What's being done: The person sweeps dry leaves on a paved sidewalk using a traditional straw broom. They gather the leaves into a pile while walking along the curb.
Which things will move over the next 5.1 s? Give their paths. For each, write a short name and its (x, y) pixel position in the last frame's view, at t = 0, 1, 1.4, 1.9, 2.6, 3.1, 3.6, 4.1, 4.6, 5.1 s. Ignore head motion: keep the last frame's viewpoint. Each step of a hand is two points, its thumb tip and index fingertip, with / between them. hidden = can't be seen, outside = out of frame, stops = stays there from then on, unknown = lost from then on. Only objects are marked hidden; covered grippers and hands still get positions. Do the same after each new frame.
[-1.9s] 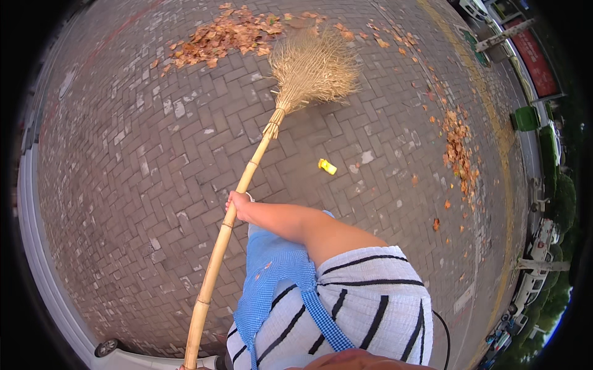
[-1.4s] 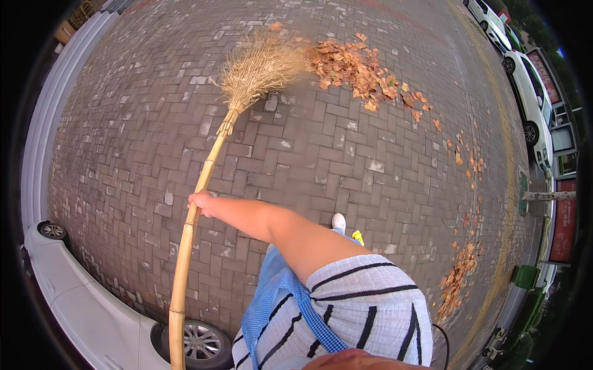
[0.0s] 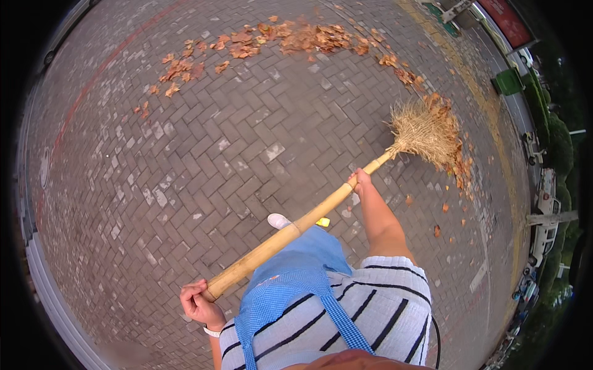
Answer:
straw broom with bamboo handle: (347, 189) (126, 257) (104, 262) (146, 154) (313, 96) (223, 80) (137, 92) (232, 10) (362, 24) (358, 28)
pile of dry brown leaves: (310, 39) (184, 65) (184, 65) (220, 17) (410, 70) (429, 97) (429, 97) (429, 97) (429, 25) (448, 143)
left hand: (195, 294)/(198, 292) outside outside (90, 350)/(87, 345) (164, 149)/(166, 142) (96, 249)/(93, 246) (75, 269)/(75, 271) unknown
right hand: (353, 170)/(353, 172) (143, 278)/(145, 278) (127, 275)/(129, 274) (168, 148)/(170, 150) (335, 102)/(336, 103) (217, 94)/(216, 98) (137, 126)/(139, 128) (211, 44)/(210, 48) (368, 54)/(368, 55) (363, 48)/(363, 49)

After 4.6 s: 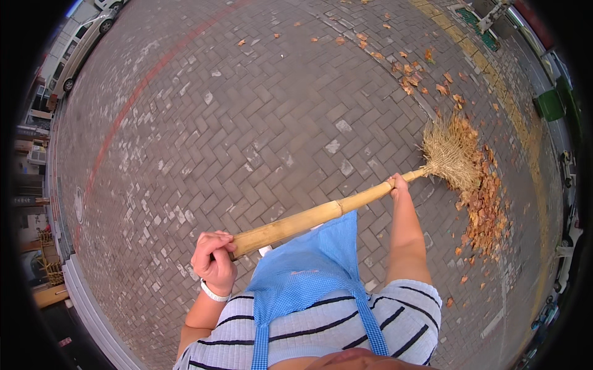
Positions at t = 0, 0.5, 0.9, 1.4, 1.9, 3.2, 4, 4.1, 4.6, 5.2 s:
straw broom with bamboo handle: (375, 192) (370, 186) (248, 164) (169, 131) (279, 56) (316, 65) (342, 55) (325, 50) outside (436, 33)
pile of dry brown leaves: (482, 203) (484, 199) (484, 199) (484, 199) (484, 199) (484, 199) (484, 199) (484, 199) (484, 199) (492, 53)
left hand: (212, 243)/(220, 244) (194, 244)/(195, 239) (147, 288)/(144, 283) (141, 347)/(140, 344) (65, 155)/(71, 160) unknown
right hand: (391, 175)/(392, 176) (385, 170)/(386, 171) (272, 143)/(273, 143) (175, 156)/(178, 157) (256, 86)/(256, 90) (284, 60)/(282, 64) (331, 72)/(330, 76) (309, 67)/(309, 69) (310, 9)/(310, 12) (436, 62)/(436, 63)

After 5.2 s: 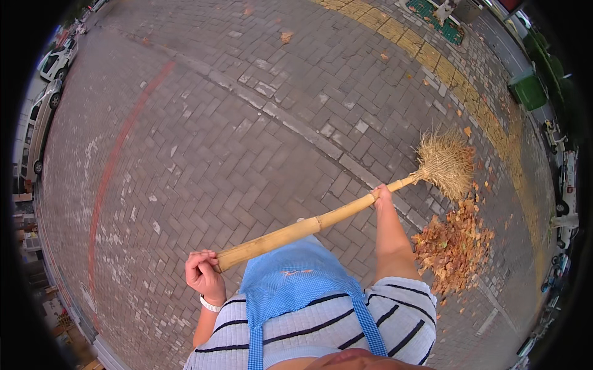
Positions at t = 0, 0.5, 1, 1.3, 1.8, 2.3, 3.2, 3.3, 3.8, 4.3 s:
straw broom with bamboo handle: (363, 203) (317, 177) (237, 153) (232, 105) (349, 68) (441, 103) (462, 85) (465, 86) (482, 86) (490, 96)
pile of dry brown leaves: (454, 245) (470, 216) (470, 216) (470, 216) (470, 216) (508, 163) (524, 149) (525, 149) (500, 201) (500, 201)
left hand: (198, 257)/(203, 256) (159, 234)/(160, 230) (162, 321)/(158, 318) (199, 355)/(192, 353) (113, 108)/(105, 110) (343, 54)/(344, 50) outside outside (484, 12)/(486, 13) (515, 56)/(516, 59)
right hand: (375, 185)/(376, 186) (342, 160)/(343, 162) (246, 137)/(247, 138) (222, 131)/(223, 132) (319, 85)/(317, 88) (434, 112)/(435, 113) (448, 84)/(447, 84) (451, 85)/(451, 86) (475, 102)/(474, 102) (466, 122)/(466, 121)

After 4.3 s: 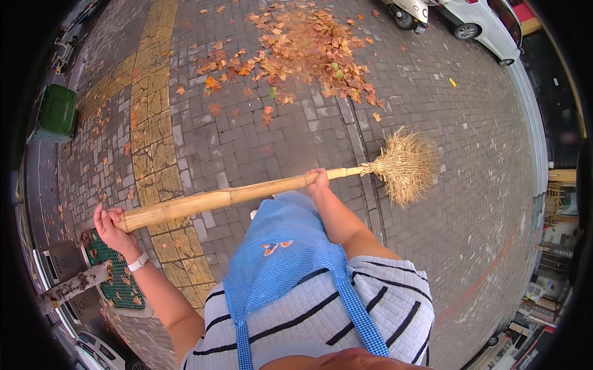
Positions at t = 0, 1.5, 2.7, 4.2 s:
straw broom with bamboo handle: (296, 182) (180, 183) (120, 264) (256, 122)
pile of dry brown leaves: (306, 48) (147, 48) (290, 18) (290, 18)
left hand: (104, 214)/(102, 205) outside/(217, 369) outside (112, 189)/(109, 183)
right hand: (315, 169)/(314, 170) (189, 191)/(191, 193) (132, 233)/(133, 235) (300, 118)/(300, 119)

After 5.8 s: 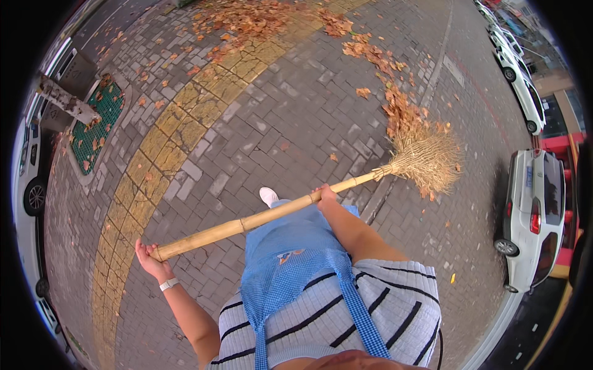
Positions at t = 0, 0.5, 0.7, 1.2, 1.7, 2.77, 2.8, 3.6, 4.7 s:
straw broom with bamboo handle: (306, 201) (368, 229) (382, 208) (335, 126) (311, 108) (367, 198) (375, 203) (442, 254) (396, 193)
pile of dry brown leaves: (401, 109) (401, 109) (401, 109) (419, 80) (313, 16) (279, 17) stops
left hand: (142, 246)/(139, 239) (293, 136)/(298, 128) (312, 105)/(315, 101) (199, 257)/(218, 263) (248, 301)/(239, 293) (191, 275)/(191, 269) (193, 266)/(191, 257) (463, 180)/(465, 179) (333, 369)/(323, 367)
right hand: (322, 186)/(321, 188) (376, 240)/(375, 241) (379, 224)/(378, 225) (325, 123)/(325, 125) (298, 101)/(298, 104) (357, 199)/(354, 201) (365, 202)/(360, 204) (417, 263)/(416, 263) (391, 200)/(390, 202)

